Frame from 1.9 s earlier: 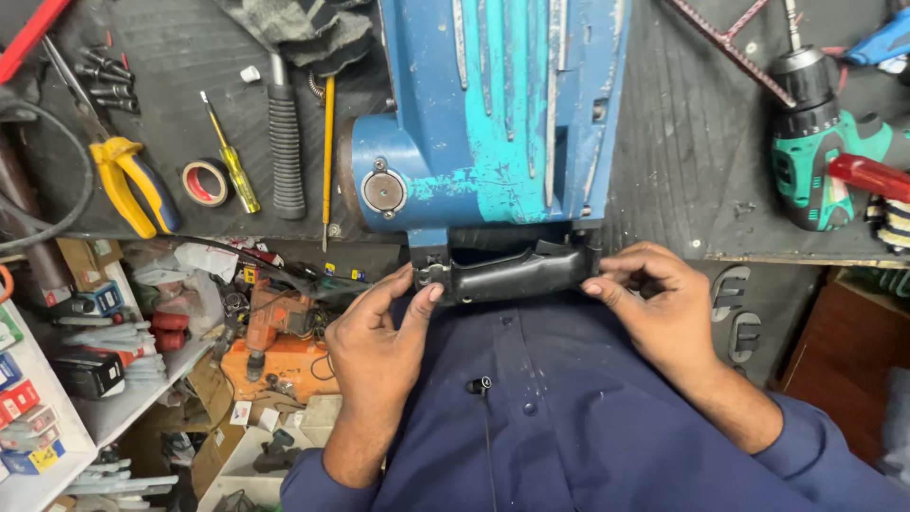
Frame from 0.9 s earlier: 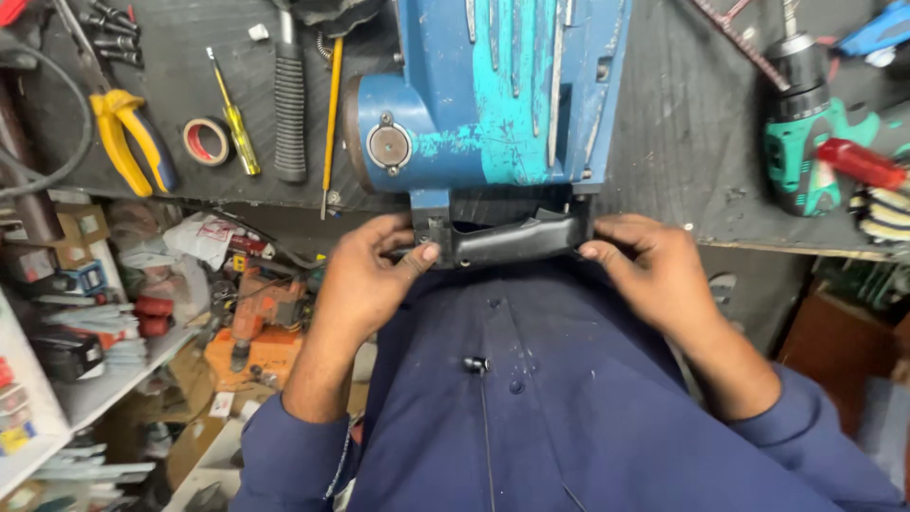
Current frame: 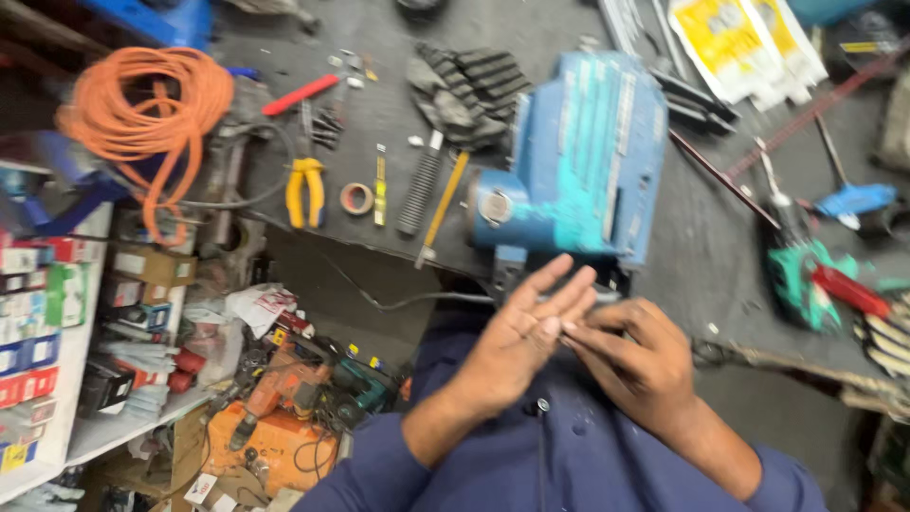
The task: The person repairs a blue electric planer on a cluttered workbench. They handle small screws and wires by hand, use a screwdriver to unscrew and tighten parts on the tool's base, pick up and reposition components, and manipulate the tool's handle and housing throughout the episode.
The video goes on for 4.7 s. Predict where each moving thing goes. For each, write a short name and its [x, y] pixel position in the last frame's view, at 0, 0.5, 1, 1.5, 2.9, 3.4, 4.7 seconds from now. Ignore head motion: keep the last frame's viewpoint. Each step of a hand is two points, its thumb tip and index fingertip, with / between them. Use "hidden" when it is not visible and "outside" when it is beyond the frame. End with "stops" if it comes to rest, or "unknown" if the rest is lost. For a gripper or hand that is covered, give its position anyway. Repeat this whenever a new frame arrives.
small metal screw: [563, 330] [496, 295] [526, 322] [543, 370] [521, 325] [520, 321] [502, 344]
left hand: [556, 319]/[565, 260] [441, 239]/[443, 189] [290, 69]/[292, 61] [290, 35]/[298, 37] [483, 303]/[488, 292] [486, 311]/[498, 296] [493, 339]/[516, 275]
right hand: [569, 342]/[569, 323] [504, 305]/[506, 289] [529, 336]/[537, 327] [542, 385]/[551, 378] [522, 333]/[533, 327] [518, 329]/[530, 325] [507, 366]/[506, 345]

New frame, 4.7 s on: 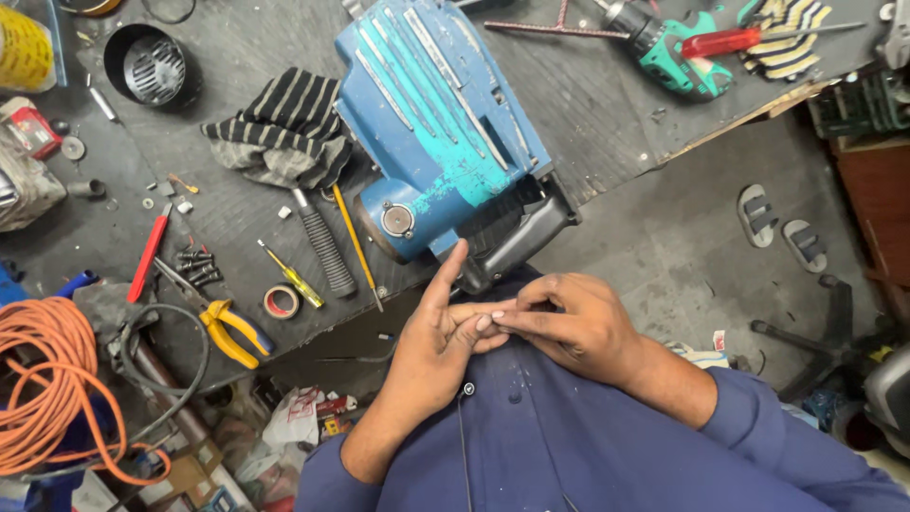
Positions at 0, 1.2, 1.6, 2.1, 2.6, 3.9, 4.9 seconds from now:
small metal screw: [493, 316] [584, 212] [575, 214] [572, 218] [569, 211] hidden hidden
left hand: [484, 316]/[458, 246] [416, 332]/[441, 306] [399, 326]/[420, 298] [424, 319]/[445, 288] [571, 236]/[578, 208] [568, 237]/[565, 231] [322, 275]/[308, 259]
right hand: [512, 327]/[497, 316] [591, 210]/[596, 212] [579, 216]/[591, 213] [582, 218]/[584, 222] [574, 218]/[575, 220] [669, 84]/[688, 39] [561, 207]/[551, 157]

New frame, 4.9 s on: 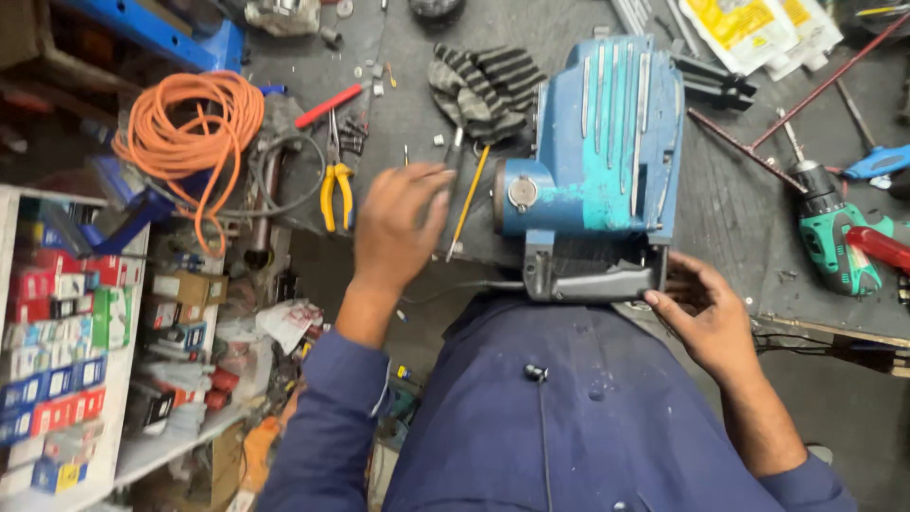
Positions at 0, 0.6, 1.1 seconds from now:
red-handled screwdriver: [889, 250] outside outside
left hand: [443, 197]/[445, 179] [471, 243]/[474, 228] [466, 271]/[473, 256]
right hand: [648, 297]/[668, 254] [806, 238]/[828, 223] outside

